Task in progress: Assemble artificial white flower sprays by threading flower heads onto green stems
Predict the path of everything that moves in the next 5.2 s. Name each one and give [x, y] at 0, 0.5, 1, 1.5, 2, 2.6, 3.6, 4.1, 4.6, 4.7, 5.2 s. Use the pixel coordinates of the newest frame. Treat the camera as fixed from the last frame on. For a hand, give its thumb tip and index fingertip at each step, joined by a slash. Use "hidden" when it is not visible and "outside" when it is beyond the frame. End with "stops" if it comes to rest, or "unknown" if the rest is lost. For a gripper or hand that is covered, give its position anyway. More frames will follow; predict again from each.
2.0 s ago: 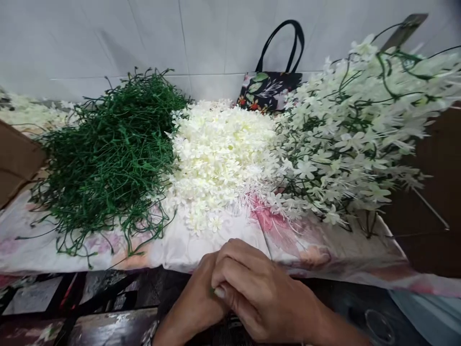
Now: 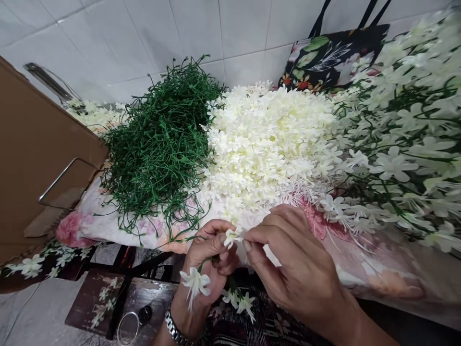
green branched stem with white flowers: [214, 272] [223, 279] [229, 275] [230, 272] [241, 279] [238, 285] [209, 273] [207, 274] [216, 289] [223, 291] [235, 296]
white flower head: [234, 237] [242, 243] [242, 242] [238, 237] [251, 239] [255, 249] [219, 236] [224, 236] [236, 252] [240, 254] [245, 257]
left hand: [232, 235]/[229, 231] [242, 240]/[239, 238] [246, 238]/[241, 240] [240, 236]/[238, 235] [243, 242]/[251, 241] [246, 246]/[252, 245] [219, 233]/[219, 236] [224, 235]/[225, 235] [235, 252]/[235, 250] [238, 253]/[239, 251] [240, 257]/[249, 259]
right hand: [252, 238]/[250, 251] [251, 238]/[251, 253] [251, 239]/[249, 251] [270, 225]/[263, 224] [254, 242]/[252, 247] [259, 244]/[267, 260] [267, 211]/[259, 207] [271, 223]/[267, 231] [250, 252]/[245, 263] [252, 253]/[248, 266] [255, 257]/[251, 267]

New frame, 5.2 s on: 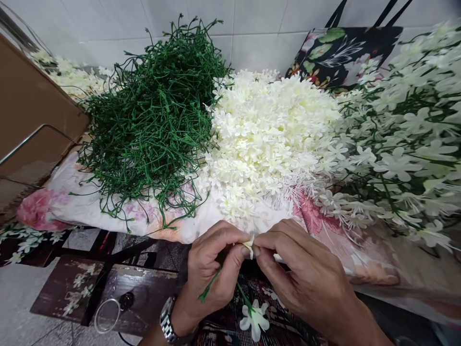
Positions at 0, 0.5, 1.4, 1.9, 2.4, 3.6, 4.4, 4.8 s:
green branched stem with white flowers: [238, 286] [241, 286] [240, 280] [257, 284] [276, 289] [264, 280] stops
white flower head: [249, 246] [254, 243] [271, 235] [262, 286] [288, 265] [275, 249] [267, 240] [265, 239]
left hand: [244, 246]/[254, 248] [251, 240]/[253, 246] [258, 246]/[254, 231] [281, 275]/[271, 263] [297, 256]/[276, 273] [256, 246]/[272, 253] [254, 241]/[266, 255] [253, 238]/[261, 255]
right hand: [260, 246]/[255, 256] [257, 250]/[252, 233] [276, 232]/[275, 238] [270, 281]/[265, 297] [290, 259]/[290, 267] [284, 252]/[282, 256] [271, 238]/[270, 246] [268, 236]/[269, 244]

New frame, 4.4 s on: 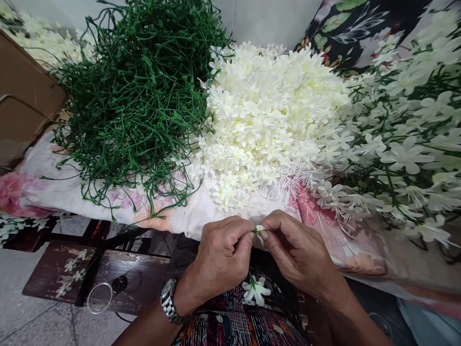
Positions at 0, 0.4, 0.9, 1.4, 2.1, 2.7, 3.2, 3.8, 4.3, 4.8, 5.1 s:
green branched stem with white flowers: [251, 267] [252, 269] [247, 268] [248, 272] [247, 273] [239, 269] stops
white flower head: [260, 232] [258, 230] [261, 231] [260, 235] [259, 234] [258, 234] [258, 232] [256, 231] [251, 230] [249, 228] [247, 225]
left hand: [246, 233]/[257, 246] [246, 230]/[252, 246] [245, 231]/[259, 238] [242, 234]/[257, 245] [243, 234]/[244, 256] [245, 235]/[255, 245] [244, 233]/[256, 241] [246, 230]/[257, 242] [241, 230]/[254, 249] [240, 229]/[249, 249] [239, 226]/[248, 243]
right hand: [264, 230]/[262, 238] [261, 228]/[261, 236] [265, 232]/[263, 237] [270, 235]/[267, 245] [262, 231]/[261, 240] [266, 239]/[259, 238] [262, 236]/[260, 237] [267, 234]/[263, 244] [265, 231]/[260, 246] [259, 230]/[256, 242] [255, 226]/[251, 237]

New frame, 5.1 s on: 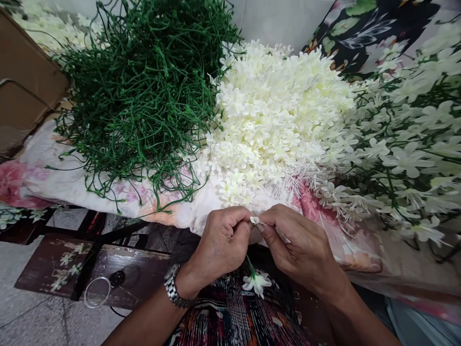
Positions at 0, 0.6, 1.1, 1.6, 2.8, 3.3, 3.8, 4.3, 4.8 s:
green branched stem with white flowers: [249, 261] [246, 260] [247, 262] [248, 259] [244, 265] [243, 260] [247, 259] [248, 258] [239, 258]
white flower head: [254, 221] [264, 230] [261, 227] [257, 220] [260, 244] [258, 231] [257, 228] [256, 222] [252, 221]
thin white stamen: hidden [275, 230] hidden hidden hidden hidden [268, 229] [268, 222] [265, 213]
left hand: [246, 222]/[254, 239] [250, 228]/[258, 239] [248, 226]/[258, 240] [247, 219]/[251, 236] [257, 236]/[256, 249] [251, 227]/[252, 237] [245, 226]/[255, 240] [245, 220]/[250, 238] [251, 221]/[245, 230]
right hand: [263, 223]/[258, 232] [279, 232]/[272, 228] [272, 225]/[265, 234] [264, 220]/[260, 226] [266, 231]/[263, 238] [278, 240]/[272, 239] [269, 228]/[263, 235] [263, 222]/[261, 227] [274, 225]/[270, 223]

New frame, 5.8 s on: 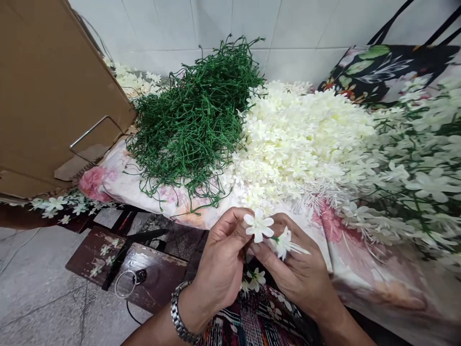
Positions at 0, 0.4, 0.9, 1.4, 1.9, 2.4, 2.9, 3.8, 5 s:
green branched stem with white flowers: [263, 245] [281, 252] [272, 242] [286, 245] [307, 230] [297, 244] [296, 249] [287, 261] hidden
white flower head: [259, 226] [300, 300] [264, 277] [290, 289] hidden hidden hidden hidden hidden
left hand: [263, 226]/[253, 223] [268, 212]/[264, 219] [280, 221]/[267, 220] [294, 219]/[280, 217] [273, 222]/[284, 216] [305, 252]/[314, 238] [292, 247]/[302, 254] [294, 240]/[282, 262] unknown
right hand: [255, 241]/[255, 247] [282, 236]/[278, 241] [289, 234]/[283, 232] [287, 242]/[289, 219] [309, 232]/[306, 236] [296, 242]/[293, 248] [293, 248]/[291, 256] [304, 255]/[306, 274] unknown

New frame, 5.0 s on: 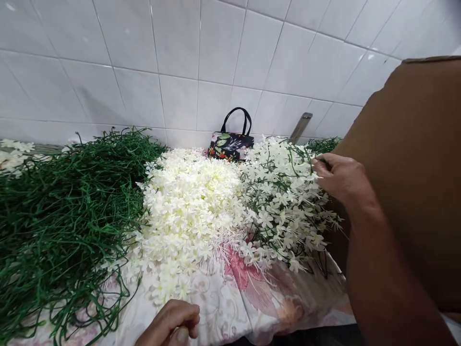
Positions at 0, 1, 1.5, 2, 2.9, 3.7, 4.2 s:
white flower head: hidden hidden [188, 295] [190, 307] [187, 322] [192, 333] outside

